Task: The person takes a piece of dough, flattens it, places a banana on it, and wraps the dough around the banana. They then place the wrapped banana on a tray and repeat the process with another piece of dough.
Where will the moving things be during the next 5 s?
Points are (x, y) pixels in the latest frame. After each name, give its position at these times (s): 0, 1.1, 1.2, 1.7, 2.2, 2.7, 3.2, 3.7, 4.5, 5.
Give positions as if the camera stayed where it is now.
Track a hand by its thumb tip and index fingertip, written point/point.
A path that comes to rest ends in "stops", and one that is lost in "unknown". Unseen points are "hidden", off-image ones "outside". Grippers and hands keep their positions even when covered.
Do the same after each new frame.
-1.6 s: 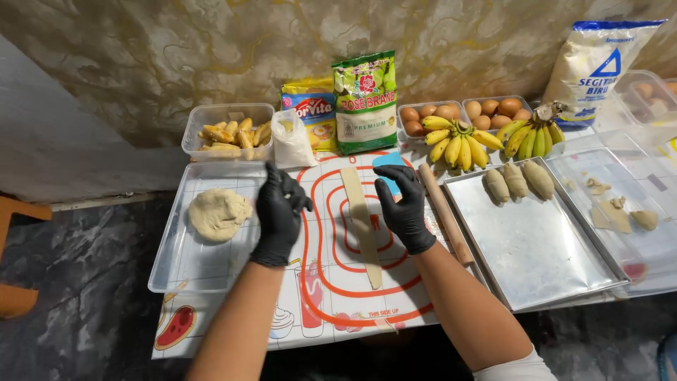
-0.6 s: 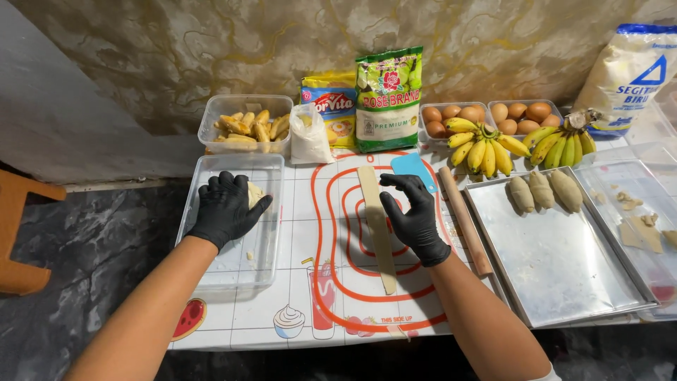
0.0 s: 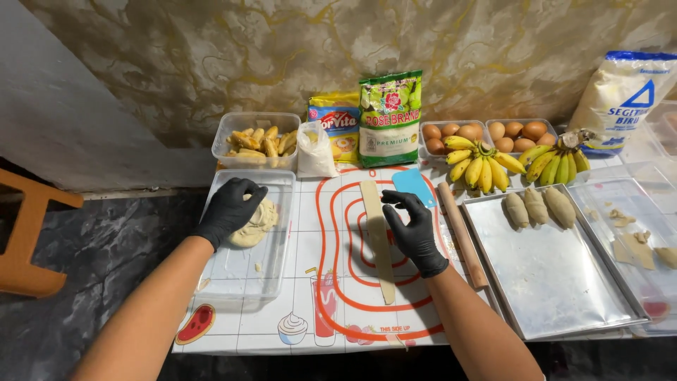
peeled banana: hidden hidden hidden hidden hidden hidden hidden (276, 106) (349, 175) (349, 177)
left hand: (265, 193)/(257, 194) (241, 141)/(250, 133) (243, 142)/(251, 133) (244, 151)/(249, 140) (248, 148)/(247, 138) (256, 146)/(252, 137) (257, 145)/(251, 136) (278, 117)/(277, 111) (353, 177)/(346, 176) (353, 178)/(347, 175)
right hand: (385, 204)/(384, 192) (383, 203)/(383, 189) (385, 201)/(386, 187) (391, 195)/(392, 182) (389, 195)/(391, 183) (387, 196)/(389, 184) (386, 193)/(389, 182) (376, 194)/(375, 176) (370, 188)/(367, 183) (366, 194)/(363, 187)

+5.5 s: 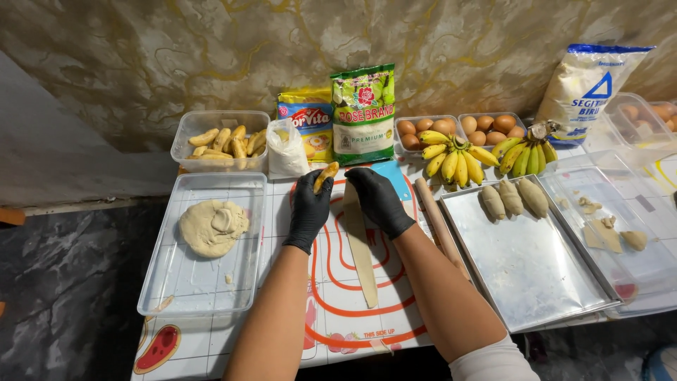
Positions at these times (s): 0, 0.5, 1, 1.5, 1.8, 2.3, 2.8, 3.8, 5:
peeled banana: (326, 176) (334, 188) (337, 193) (334, 190) (336, 192) (338, 194) (341, 202) (339, 198) (334, 207)
left hand: (330, 177)/(323, 172) (346, 188)/(343, 184) (347, 195)/(346, 186) (344, 192)/(344, 185) (343, 191)/(345, 190) (341, 189)/(337, 187) (360, 211)/(355, 192) (350, 204)/(346, 192) (341, 189)/(346, 189)
right hand: (355, 186)/(349, 172) (351, 178)/(348, 176) (350, 178)/(350, 168) (354, 201)/(343, 183) (351, 200)/(346, 181) (348, 199)/(347, 183) (349, 192)/(345, 184) (347, 214)/(365, 218) (346, 205)/(353, 216)

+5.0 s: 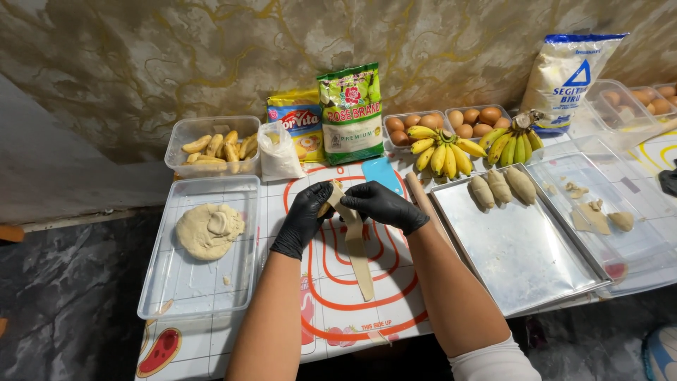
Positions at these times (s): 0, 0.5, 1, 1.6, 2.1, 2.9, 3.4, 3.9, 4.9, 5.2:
peeled banana: (327, 204) (327, 206) (329, 208) (328, 209) (333, 217) (327, 212) (327, 211) (330, 213) stops
left hand: (332, 186)/(337, 186) (332, 183)/(338, 187) (337, 187)/(338, 186) (342, 193)/(343, 190) (345, 193)/(349, 196) (338, 192)/(336, 186) (334, 188)/(337, 188) (343, 193)/(342, 190) (343, 195)/(347, 195) (346, 198)/(349, 197)
right hand: (337, 201)/(345, 212) (340, 198)/(347, 209) (339, 196)/(348, 207) (338, 205)/(348, 217) (338, 203)/(343, 215) (340, 215)/(355, 225) (337, 214)/(345, 226) (337, 209)/(346, 226) (338, 211)/(352, 228) (336, 208)/(347, 225)

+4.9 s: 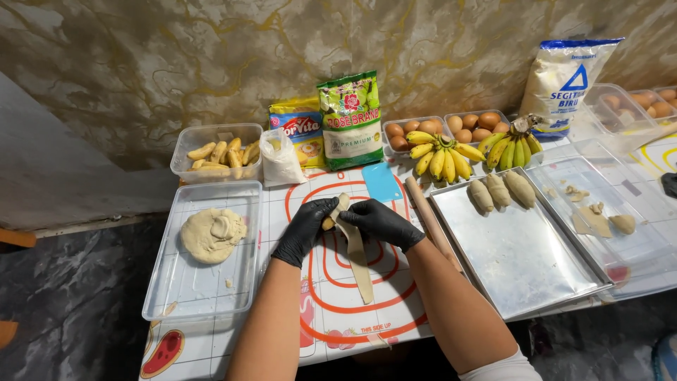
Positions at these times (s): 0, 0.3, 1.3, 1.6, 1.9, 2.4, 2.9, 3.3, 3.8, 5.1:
peeled banana: (332, 219) (332, 219) (333, 216) (331, 213) (335, 209) (337, 208) (338, 208) (337, 206) (340, 208) (337, 200)
right hand: (337, 215)/(351, 231) (335, 211)/(346, 228) (338, 230)/(346, 240) (340, 224)/(350, 237) stops

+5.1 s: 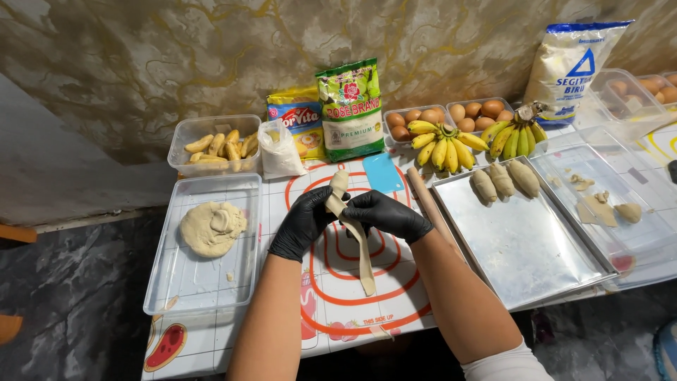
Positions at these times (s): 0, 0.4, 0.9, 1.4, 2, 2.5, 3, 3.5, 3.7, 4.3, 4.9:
flat dough strip: (353, 224) (353, 223) (354, 223) (354, 223) (332, 202) (333, 199) (333, 197) stops

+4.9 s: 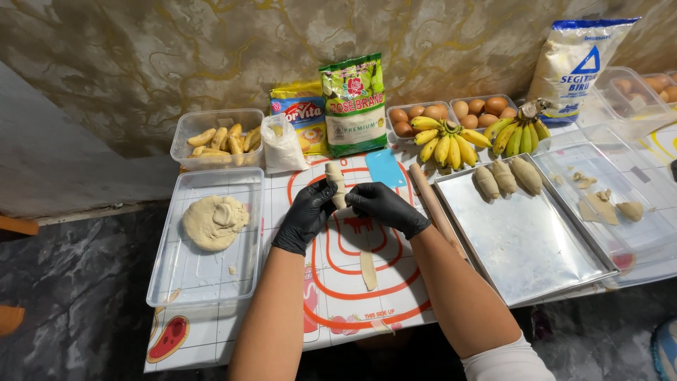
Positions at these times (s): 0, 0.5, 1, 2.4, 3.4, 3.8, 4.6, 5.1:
peeled banana: (336, 186) (323, 191) (342, 197) hidden (319, 190) (338, 180) (464, 193) (464, 189)
flat dough strip: (336, 187) (324, 193) (340, 199) hidden (320, 191) (338, 180) (464, 193) (464, 189)
left hand: (335, 186)/(337, 180) (327, 174)/(336, 180) (364, 218)/(356, 207) (360, 217)/(355, 212) (319, 168)/(336, 164) (329, 185)/(333, 165) (347, 185)/(344, 173) (354, 191)/(349, 177)
right hand: (345, 197)/(349, 207) (346, 189)/(350, 198) (340, 204)/(335, 166) (341, 197)/(331, 169) (323, 210)/(327, 179) (334, 193)/(340, 168) (461, 205)/(469, 186) (459, 191)/(469, 181)

